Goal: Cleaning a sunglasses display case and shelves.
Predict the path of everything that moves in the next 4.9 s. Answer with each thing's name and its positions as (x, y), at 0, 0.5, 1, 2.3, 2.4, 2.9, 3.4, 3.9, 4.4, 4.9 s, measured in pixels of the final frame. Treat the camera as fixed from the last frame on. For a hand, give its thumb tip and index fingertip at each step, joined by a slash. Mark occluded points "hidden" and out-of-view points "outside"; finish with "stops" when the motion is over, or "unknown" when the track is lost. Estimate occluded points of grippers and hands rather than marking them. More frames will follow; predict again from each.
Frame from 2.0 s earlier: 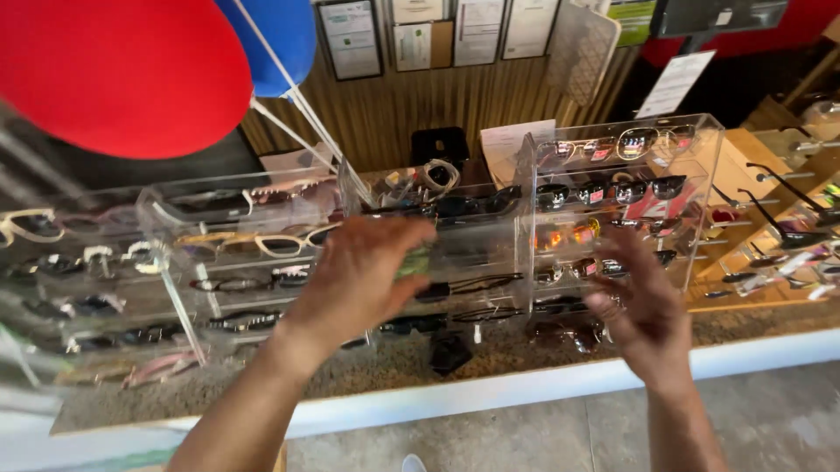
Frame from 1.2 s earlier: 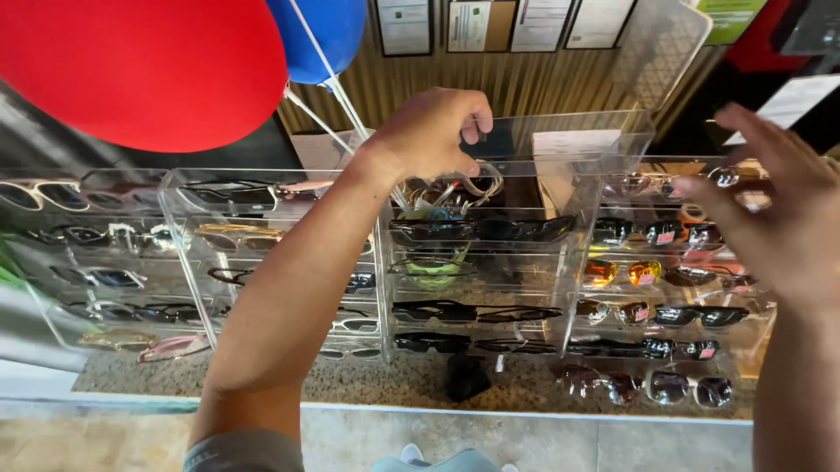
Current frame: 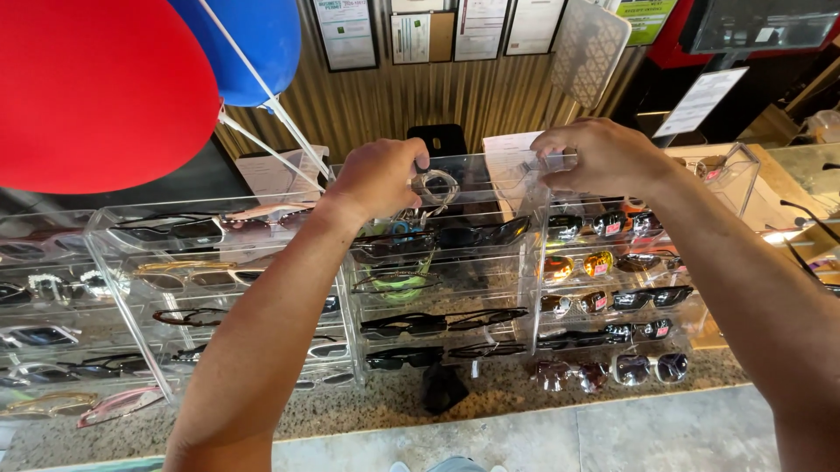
clear acrylic shelf panel: (444, 181) (441, 181) (431, 185) (426, 186) (428, 186) (430, 185) (427, 186) (441, 185) (446, 186) (448, 186)
left hand: (420, 204)/(420, 165) (420, 204)/(421, 166) (405, 206)/(411, 156) (316, 200)/(352, 169) (317, 202)/(354, 169) (320, 198)/(354, 170) (319, 198)/(353, 170) (311, 203)/(323, 186) (317, 199)/(325, 185) (317, 200)/(333, 187)
right hand: (540, 187)/(539, 153) (542, 190)/(539, 153) (482, 211)/(461, 156) (484, 203)/(466, 160) (484, 202)/(466, 159) (490, 203)/(466, 161) (450, 220)/(432, 153) (365, 214)/(354, 168) (364, 215)/(345, 171) (373, 222)/(348, 180)

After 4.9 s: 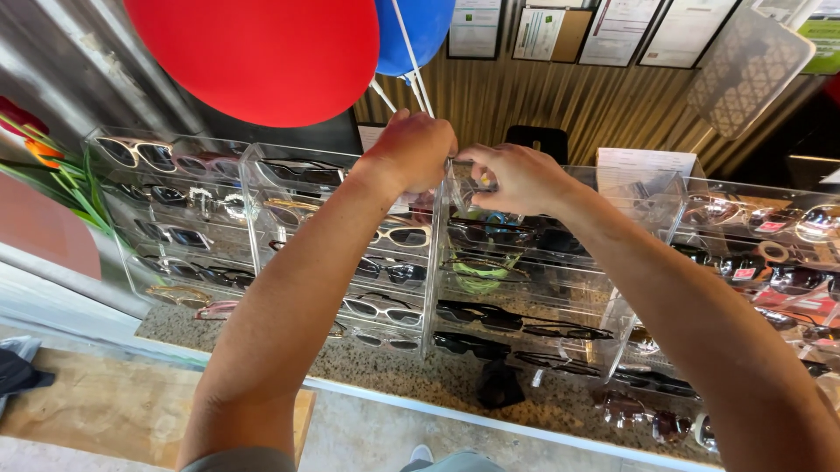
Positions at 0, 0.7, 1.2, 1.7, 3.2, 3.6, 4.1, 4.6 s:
left hand: (430, 173)/(447, 163) (437, 180)/(452, 158) (440, 179)/(451, 167) (437, 178)/(455, 165) (439, 179)/(453, 136) (441, 180)/(459, 139) (446, 189)/(446, 187) (449, 196)/(446, 170)
right hand: (477, 205)/(461, 159) (476, 195)/(470, 150) (476, 193)/(470, 149) (478, 196)/(471, 152) (480, 191)/(477, 149) (478, 192)/(475, 149) (481, 192)/(467, 150) (479, 191)/(468, 144)

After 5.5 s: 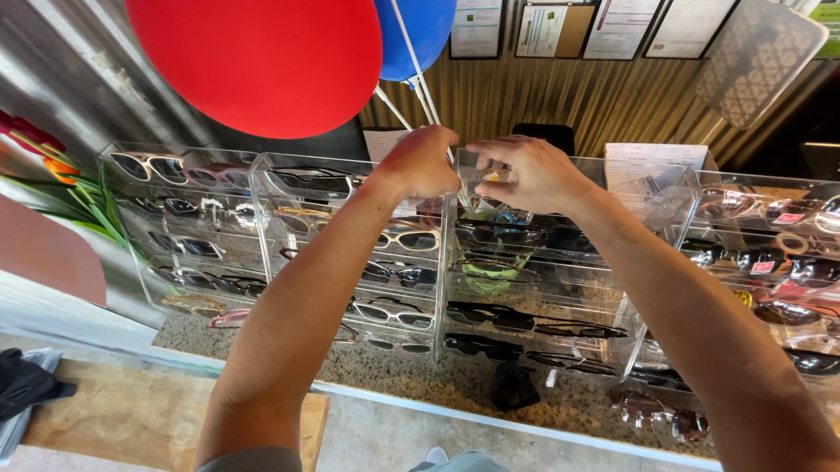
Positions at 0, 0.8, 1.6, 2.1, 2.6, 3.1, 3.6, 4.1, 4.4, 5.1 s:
clear acrylic shelf panel: (572, 174) (565, 186) (568, 184) (572, 197) stops
black cleaning cloth: (513, 385) (513, 385) (513, 385) (513, 385) (513, 385) (518, 440) outside outside outside outside
left hand: (449, 187)/(453, 139) (456, 192)/(466, 155) (463, 190)/(472, 147) (545, 457)/(553, 432) unknown
right hand: (479, 194)/(467, 152) (677, 192)/(673, 138) (687, 203)/(688, 166) (601, 467)/(590, 447) (516, 433)/(509, 408) (531, 453)/(523, 440) outside outside outside outside

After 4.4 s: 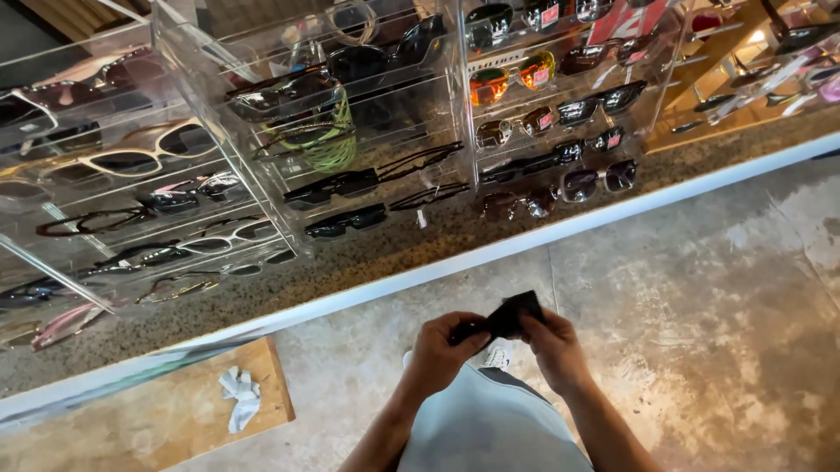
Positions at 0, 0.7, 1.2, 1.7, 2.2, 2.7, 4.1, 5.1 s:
black cleaning cloth: (508, 319) (476, 322) (432, 353) (424, 373) (452, 308) (439, 351) (498, 350) (500, 347)
left hand: (481, 333)/(482, 322) (470, 327)/(471, 320) (452, 359)/(455, 352) (476, 367)/(466, 311) (437, 349)/(431, 333) (454, 349)/(449, 353) (394, 157)/(391, 166) (396, 150)/(388, 155)
right hand: (523, 317)/(510, 309) (493, 301)/(486, 289) (501, 325)/(485, 315) (471, 342)/(460, 334) (530, 298)/(525, 289) (507, 316)/(490, 314) (504, 326)/(501, 325) (503, 324)/(499, 321)

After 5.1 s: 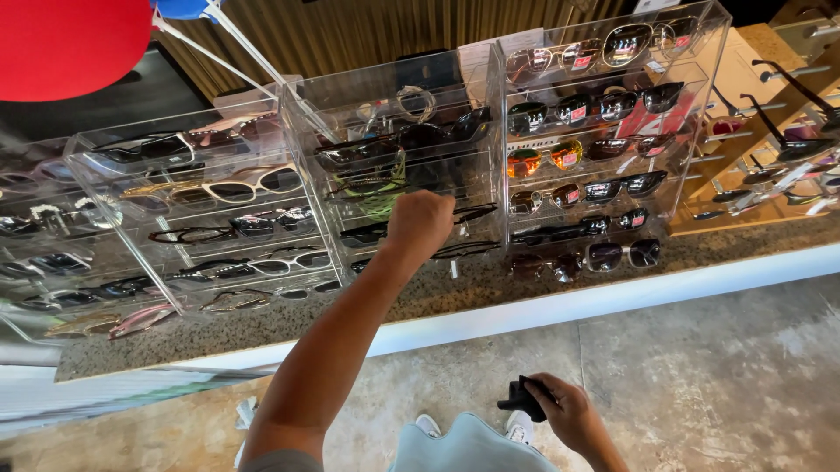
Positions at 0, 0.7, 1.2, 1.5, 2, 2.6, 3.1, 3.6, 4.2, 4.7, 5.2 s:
black cleaning cloth: (525, 397) (531, 364) (532, 313) (419, 317) (429, 328) (410, 340) (422, 322) (408, 317) (434, 316) (477, 365) (542, 317)
dark round-lens sunglasses: (462, 214) (438, 249) (400, 291) (395, 282) (375, 296) (375, 288) (364, 298) (378, 294) (390, 303) (392, 304) (476, 338)
left hand: (447, 213)/(440, 216) (418, 255)/(437, 237) (391, 286)/(408, 281) (390, 291)/(405, 287) (372, 292)/(388, 288) (369, 290)/(390, 302) (345, 286)/(371, 303) (362, 287)/(388, 304) (375, 289)/(398, 309) (374, 295)/(392, 282) (453, 320)/(476, 321)
right hand: (530, 388)/(527, 386) (564, 352)/(545, 351) (545, 315)/(530, 300) (442, 338)/(421, 309) (427, 358)/(417, 324) (416, 376)/(403, 331) (424, 362)/(414, 317) (416, 349)/(402, 303) (436, 354)/(427, 310) (494, 378)/(476, 365) (555, 351)/(540, 317)

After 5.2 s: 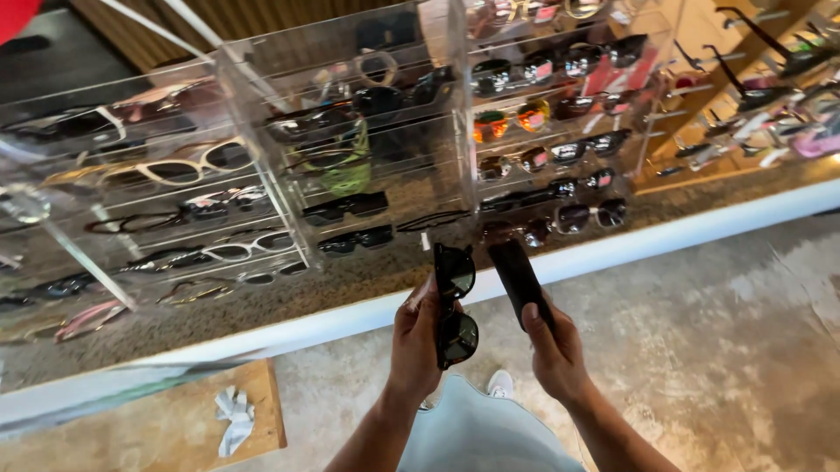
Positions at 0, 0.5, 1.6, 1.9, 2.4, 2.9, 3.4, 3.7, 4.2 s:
black cleaning cloth: (518, 281) (504, 274) (425, 291) (403, 304) (413, 286) (420, 261) (430, 281) (404, 306) (413, 317)
dark round-lens sunglasses: (455, 305) (481, 323) (425, 333) (410, 337) (412, 340) (413, 331) (401, 322) (403, 315) (393, 309)
left hand: (431, 291)/(454, 290) (461, 302)/(483, 296) (417, 300)/(431, 300) (402, 300)/(417, 307) (402, 301)/(416, 300) (394, 301)/(411, 303) (380, 294)/(408, 309) (384, 293)/(402, 305) (367, 290)/(390, 302)
right hand: (533, 312)/(517, 281) (504, 312)/(497, 271) (439, 324)/(425, 286) (426, 335)/(407, 291) (423, 335)/(411, 294) (426, 323)/(412, 273) (435, 317)/(425, 272) (417, 343)/(407, 297) (426, 342)/(409, 302)

